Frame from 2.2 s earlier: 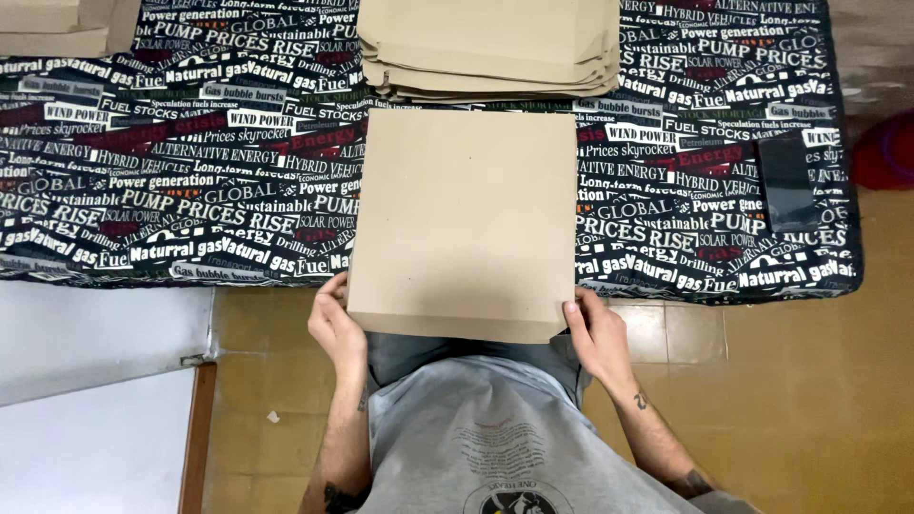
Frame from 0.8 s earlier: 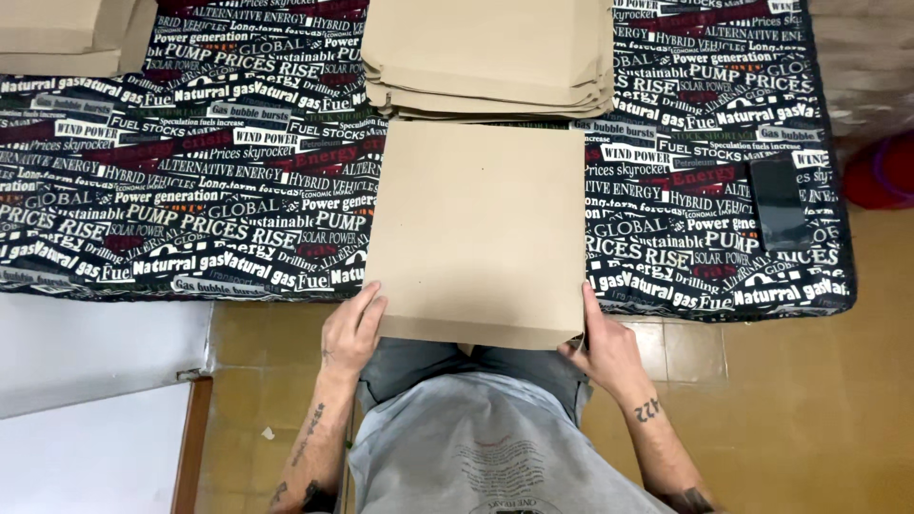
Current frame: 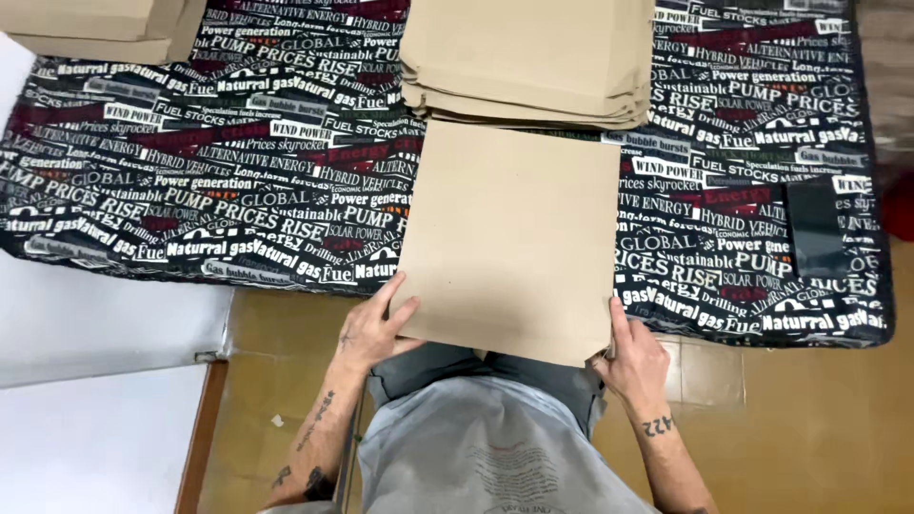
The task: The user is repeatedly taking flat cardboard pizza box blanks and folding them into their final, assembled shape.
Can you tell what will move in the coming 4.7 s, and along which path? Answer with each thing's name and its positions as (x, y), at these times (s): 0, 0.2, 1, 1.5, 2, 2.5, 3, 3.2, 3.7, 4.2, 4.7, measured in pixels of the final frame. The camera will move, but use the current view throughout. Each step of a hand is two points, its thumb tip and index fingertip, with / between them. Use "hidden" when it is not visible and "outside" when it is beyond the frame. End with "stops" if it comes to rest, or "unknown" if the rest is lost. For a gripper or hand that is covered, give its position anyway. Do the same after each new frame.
closed cardboard pizza box: (511, 240) (512, 239) (481, 239) (366, 199) (409, 262) (380, 211) (373, 135) (298, 98) outside outside outside
left hand: (424, 325)/(420, 295) (412, 311)/(428, 289) (367, 346)/(331, 289) (353, 324)/(324, 310) (285, 298)/(295, 263) (384, 335)/(393, 340) (353, 252)/(352, 255) (259, 198)/(257, 199) outside/(21, 75) (128, 21)/(105, 6) (281, 3)/outside
right hand: (589, 338)/(609, 294) (584, 343)/(609, 293) (557, 335)/(562, 310) (441, 325)/(446, 291) (531, 227)/(514, 211) (480, 231)/(487, 232) (401, 254)/(416, 236) (403, 277)/(403, 247) (490, 277)/(487, 265) (526, 270)/(524, 264) (551, 273)/(548, 267)

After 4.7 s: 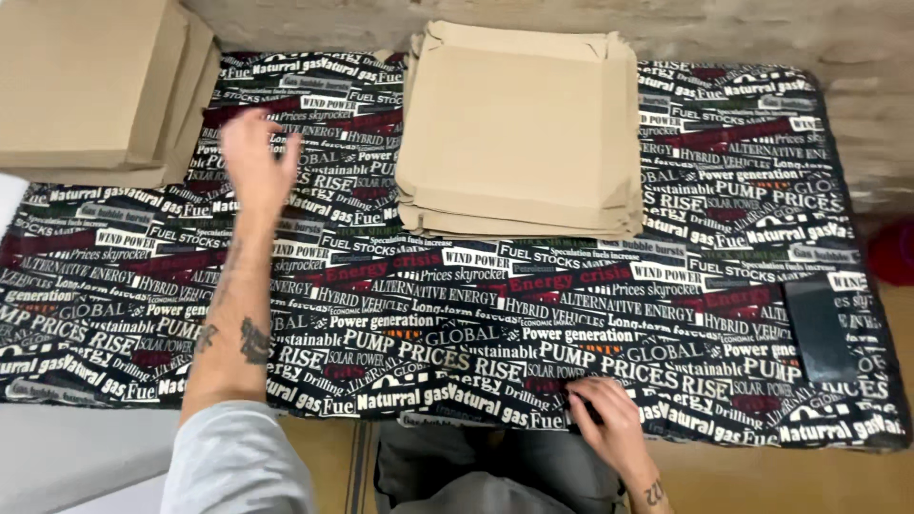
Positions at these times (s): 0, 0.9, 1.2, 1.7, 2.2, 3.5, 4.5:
brown cardboard pizza box blank: (520, 121) (527, 123) (562, 192) (555, 268) (561, 292) (545, 359) (562, 337)
left hand: (290, 137)/(266, 129) (530, 198)/(546, 203) (515, 252)/(525, 261) (501, 415)/(498, 404) (500, 422)/(491, 419) (444, 476)/(443, 477) (454, 469)/(472, 453)
right hand: (573, 398)/(570, 390) (583, 412)/(584, 399) (644, 380)/(675, 364) (557, 389)/(558, 385) (538, 412)/(538, 407) (519, 496)/(515, 472) (531, 476)/(515, 474)

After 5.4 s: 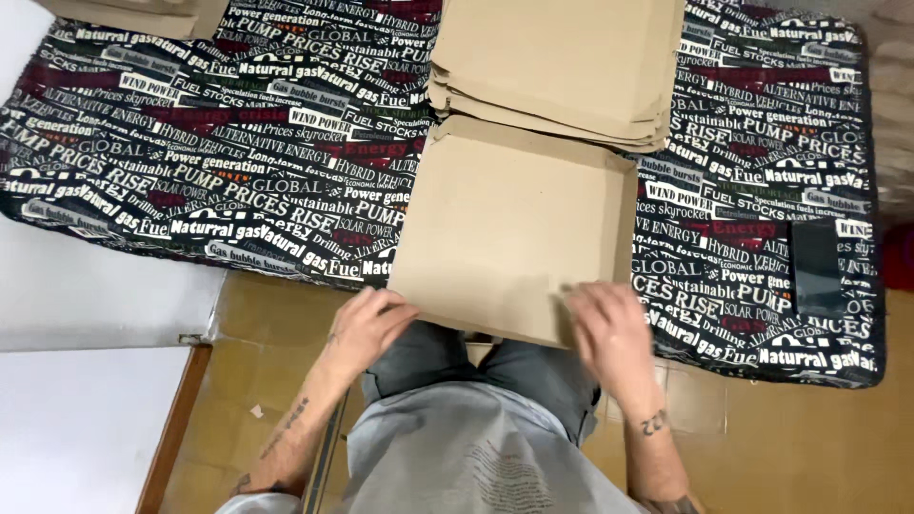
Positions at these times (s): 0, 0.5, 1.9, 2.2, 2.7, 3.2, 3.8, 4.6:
brown cardboard pizza box blank: (517, 231) (542, 229) (542, 238) (462, 274) (521, 222) (528, 228) (507, 226) (274, 169)
left hand: (414, 315)/(415, 310) (423, 323)/(426, 320) (419, 311)/(440, 297) (350, 294)/(373, 257) (413, 308)/(414, 305) (426, 310)/(429, 309) (404, 307)/(401, 303) (150, 253)/(152, 219)
right hand: (568, 328)/(564, 312) (495, 333)/(488, 325) (482, 349)/(472, 347) (483, 410)/(481, 404) (522, 326)/(522, 304) (488, 324)/(480, 320) (474, 330)/(469, 316) (636, 300)/(639, 284)

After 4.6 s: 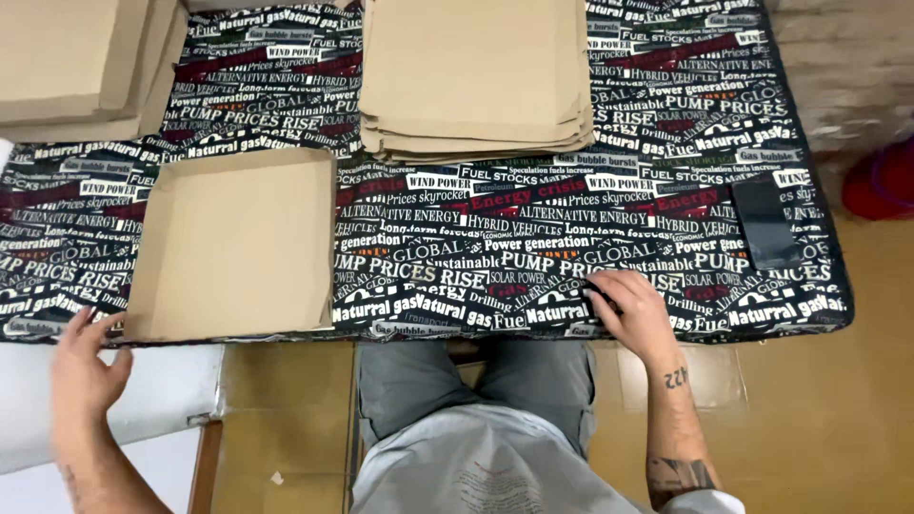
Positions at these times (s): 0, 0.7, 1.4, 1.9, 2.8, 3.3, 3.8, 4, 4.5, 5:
brown cardboard pizza box blank: (476, 60) (479, 42) (477, 40) (502, 166) (496, 190) (488, 193) (501, 190) (500, 210) (480, 243) (486, 253)
left hand: (128, 344)/(125, 311) (504, 135)/(512, 117) (496, 119)/(505, 125) (431, 220)/(437, 224) (451, 317)/(454, 316) (453, 315)/(449, 315) (479, 344)/(463, 289) (409, 302)/(422, 277) (393, 349)/(392, 344) (388, 350)/(391, 345)
right hand: (593, 292)/(592, 276) (736, 216)/(780, 196) (738, 216)/(780, 203) (514, 259)/(511, 243) (498, 328)/(497, 299) (486, 303)/(489, 302) (493, 311)/(482, 308) (515, 336)/(506, 339) (591, 296)/(585, 303) (473, 355)/(462, 349)

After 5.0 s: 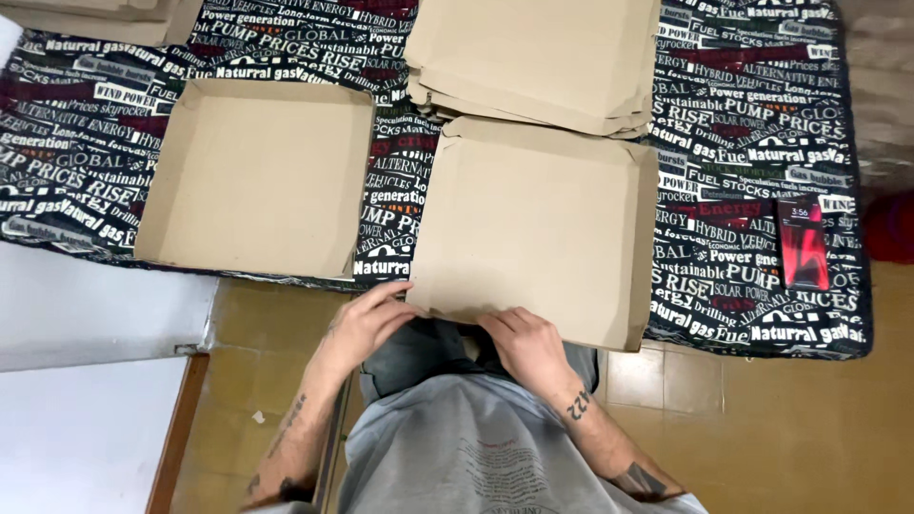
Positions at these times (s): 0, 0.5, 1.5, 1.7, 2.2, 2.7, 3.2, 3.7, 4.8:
brown cardboard pizza box blank: (534, 231) (546, 228) (514, 240) (523, 230) (541, 236) (545, 243) (519, 271) (509, 230) (531, 234)
left hand: (409, 314)/(413, 309) (441, 316)/(444, 314) (391, 306)/(392, 297) (414, 321)/(416, 317) (419, 337)/(426, 335) (442, 341)/(446, 335) (385, 288)/(409, 272) (417, 320)/(415, 317) (418, 324)/(432, 312)
right hand: (493, 333)/(483, 325) (494, 333)/(483, 326) (602, 331)/(597, 335) (569, 322)/(563, 309) (492, 336)/(487, 333) (486, 344)/(480, 342) (495, 401)/(488, 395) (544, 327)/(538, 298) (482, 336)/(475, 322)

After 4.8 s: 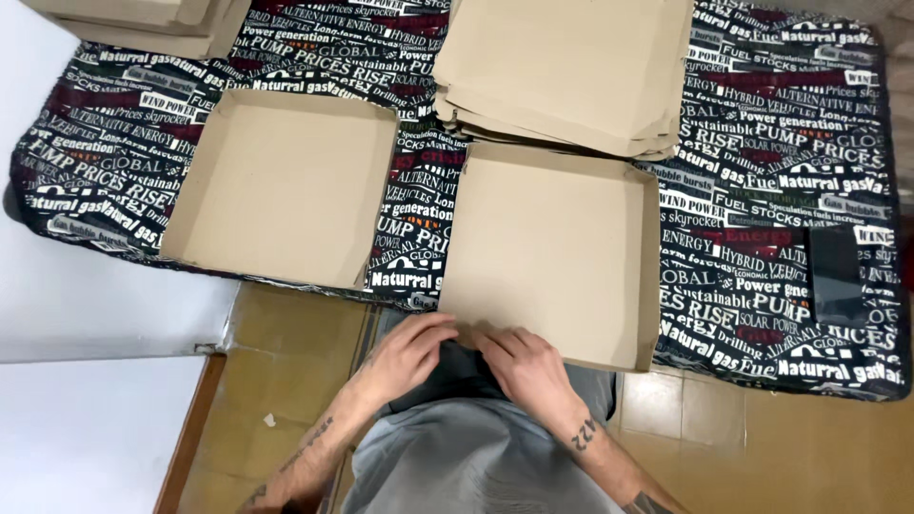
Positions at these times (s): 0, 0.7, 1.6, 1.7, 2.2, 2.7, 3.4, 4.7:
brown cardboard pizza box blank: (283, 188) (285, 187) (354, 177) (341, 175) (422, 175) (539, 247) (526, 255) (532, 250)
brown cardboard pizza box blank: (553, 254) (547, 253) (543, 257) (533, 257) (569, 365) hidden hidden hidden
left hand: (436, 338)/(451, 327) (376, 257)/(364, 264) (311, 328)/(298, 318) (286, 342)/(284, 325) (204, 331)/(236, 267) (401, 318)/(399, 302) (396, 315)/(385, 297) (457, 153)/(446, 149)
right hand: (500, 354)/(493, 339) (813, 271)/(868, 287) (641, 297)/(659, 275) (623, 305)/(639, 281) (623, 298)/(633, 276) (628, 325)/(634, 305) (623, 318)/(617, 300) (801, 267)/(859, 273)

